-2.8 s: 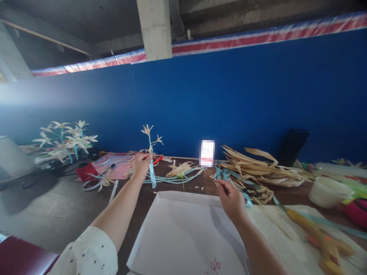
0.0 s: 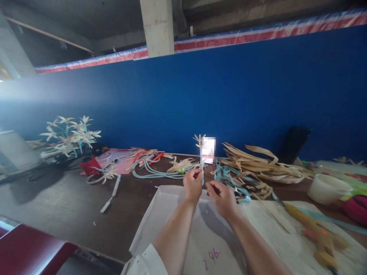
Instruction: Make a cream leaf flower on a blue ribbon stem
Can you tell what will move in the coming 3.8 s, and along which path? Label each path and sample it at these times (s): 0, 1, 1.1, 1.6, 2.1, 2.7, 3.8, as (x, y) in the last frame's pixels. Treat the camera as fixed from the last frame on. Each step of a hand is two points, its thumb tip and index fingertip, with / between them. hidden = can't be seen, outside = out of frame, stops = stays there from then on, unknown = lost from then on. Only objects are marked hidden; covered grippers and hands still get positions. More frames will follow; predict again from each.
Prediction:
cream flower sprig on blue ribbon stem: (201, 160) (204, 162) (204, 162) (205, 162) (205, 163) (206, 163) (213, 166)
left hand: (201, 172)/(202, 172) (203, 173)/(204, 173) (203, 173)/(204, 174) (204, 174)/(205, 174) (204, 174)/(206, 175) (205, 175)/(206, 175) (210, 177)/(211, 177)
right hand: (208, 185)/(207, 191) (208, 184)/(206, 188) (208, 184)/(206, 188) (208, 184)/(206, 189) (208, 184)/(206, 188) (210, 182)/(208, 187) (218, 177)/(217, 181)

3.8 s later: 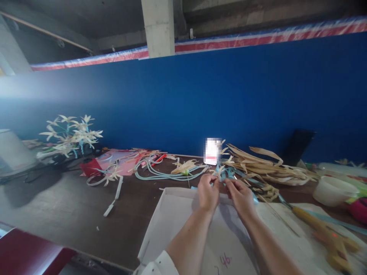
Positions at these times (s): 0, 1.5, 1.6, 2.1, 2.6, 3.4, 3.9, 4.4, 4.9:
cream flower sprig on blue ribbon stem: (220, 168) (231, 167) (231, 167) (237, 170) (234, 171) (237, 171) (238, 171) stops
left hand: (217, 179)/(218, 179) (232, 183)/(229, 184) (233, 183)/(230, 185) (231, 186)/(229, 188) (229, 184)/(226, 186) (231, 185)/(227, 187) (235, 189)/(231, 189) (231, 183)/(228, 186) (231, 182)/(228, 185)
right hand: (226, 179)/(224, 183) (236, 175)/(232, 172) (237, 176)/(233, 172) (241, 174)/(235, 171) (239, 176)/(234, 175) (237, 177)/(235, 179) (237, 176)/(235, 175) stops

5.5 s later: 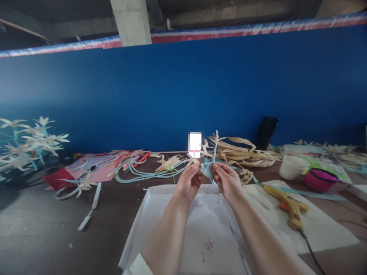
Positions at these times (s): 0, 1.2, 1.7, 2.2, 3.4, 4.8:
left hand: (199, 166)/(199, 168) (218, 168)/(216, 170) (214, 167)/(215, 169) (213, 164)/(215, 165) (214, 158)/(216, 158) (208, 167)/(207, 168)

